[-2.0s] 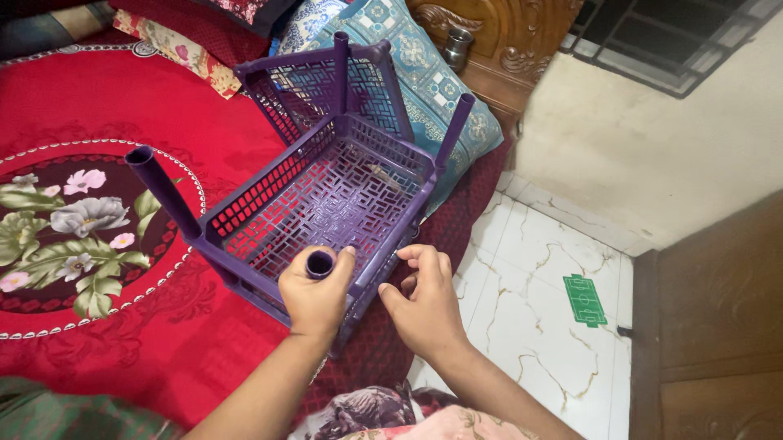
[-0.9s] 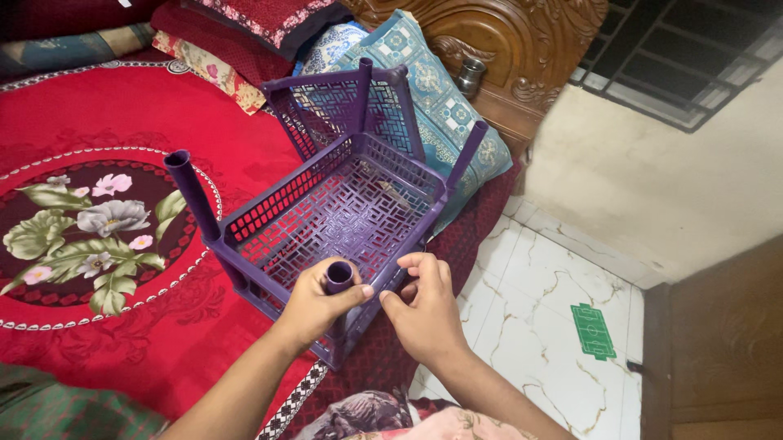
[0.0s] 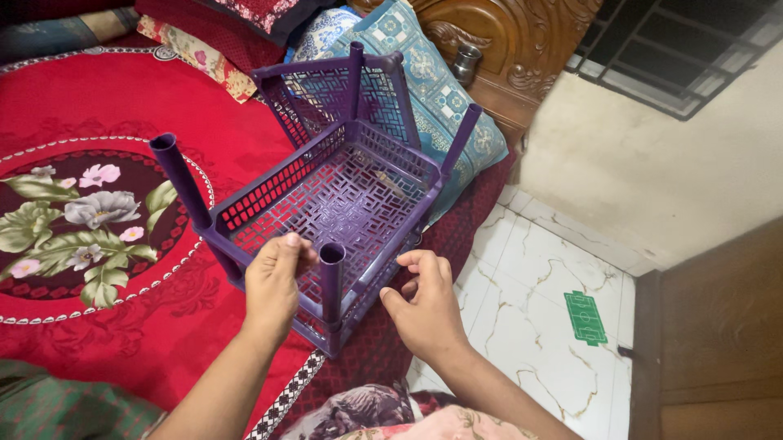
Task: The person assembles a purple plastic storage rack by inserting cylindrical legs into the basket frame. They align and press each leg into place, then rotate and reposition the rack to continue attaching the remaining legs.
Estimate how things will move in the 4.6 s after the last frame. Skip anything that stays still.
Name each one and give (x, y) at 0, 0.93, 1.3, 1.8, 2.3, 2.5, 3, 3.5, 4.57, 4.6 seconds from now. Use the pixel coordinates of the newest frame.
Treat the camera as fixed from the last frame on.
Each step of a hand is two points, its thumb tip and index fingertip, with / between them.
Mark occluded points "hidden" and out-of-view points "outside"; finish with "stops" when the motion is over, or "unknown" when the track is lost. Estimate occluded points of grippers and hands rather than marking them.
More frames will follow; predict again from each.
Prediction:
left hand: (290, 237)/(308, 249) (329, 329)/(327, 291) (338, 333)/(333, 298) (338, 336)/(334, 307) (335, 341)/(333, 310) (334, 344)/(327, 312) (333, 350)/(330, 312) (336, 350)/(331, 308) stops
right hand: (387, 292)/(403, 261) (342, 265)/(344, 235) (331, 285)/(320, 269) (322, 292)/(338, 269) (320, 274)/(337, 263) (317, 294)/(327, 269) (312, 280)/(328, 274) (314, 287)/(336, 273) (327, 272)/(339, 273) (328, 272)/(339, 273)

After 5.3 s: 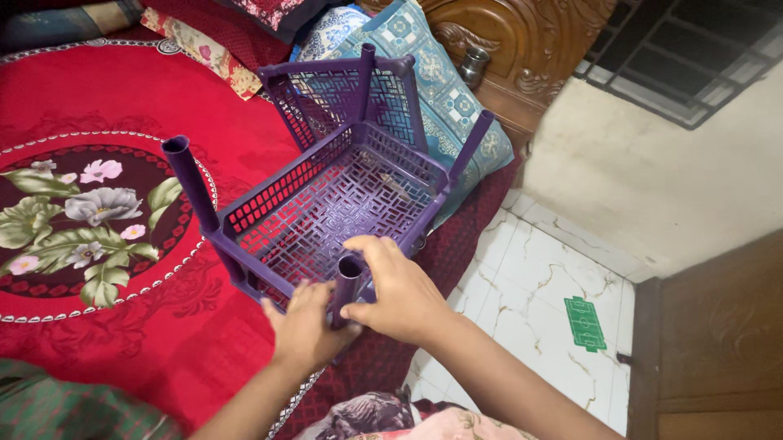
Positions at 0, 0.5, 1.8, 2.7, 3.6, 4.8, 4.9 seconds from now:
purple plastic basket rack: (335, 216) (338, 215) (338, 214) (348, 225) (336, 214) stops
purple cylindrical rack leg: (346, 291) (346, 283) (346, 277) (368, 298) (343, 282) (353, 289) (349, 287)
left hand: (358, 328)/(335, 278) (375, 260)/(364, 264) (376, 247)/(356, 248) (407, 294)/(391, 289) (375, 256)/(357, 265) (383, 268)/(369, 289) (377, 272)/(368, 287)
right hand: (348, 312)/(351, 246) (392, 281)/(418, 234) (408, 277)/(436, 243) (405, 274)/(432, 243) (412, 283)/(439, 254) stops

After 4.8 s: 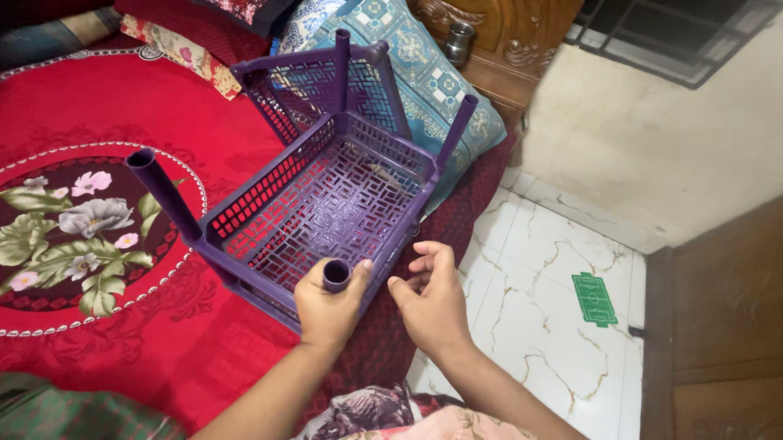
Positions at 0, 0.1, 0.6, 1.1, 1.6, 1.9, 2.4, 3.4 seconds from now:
purple cylindrical rack leg: (335, 287) (332, 286) (330, 289) (317, 268) (345, 288) (350, 296) (328, 282) (345, 290)
left hand: (365, 265)/(352, 287) (359, 269)/(350, 285) (364, 276)/(339, 275) (353, 239)/(333, 258) (382, 285)/(359, 282) (383, 296)/(363, 282) (349, 291)/(335, 277) (375, 314)/(381, 293)
right hand: (392, 281)/(418, 249) (391, 280)/(417, 249) (394, 280)/(419, 249) (410, 283)/(437, 254) (406, 283)/(433, 254) (401, 285)/(429, 257) (400, 284)/(426, 254) (348, 298)/(337, 285)

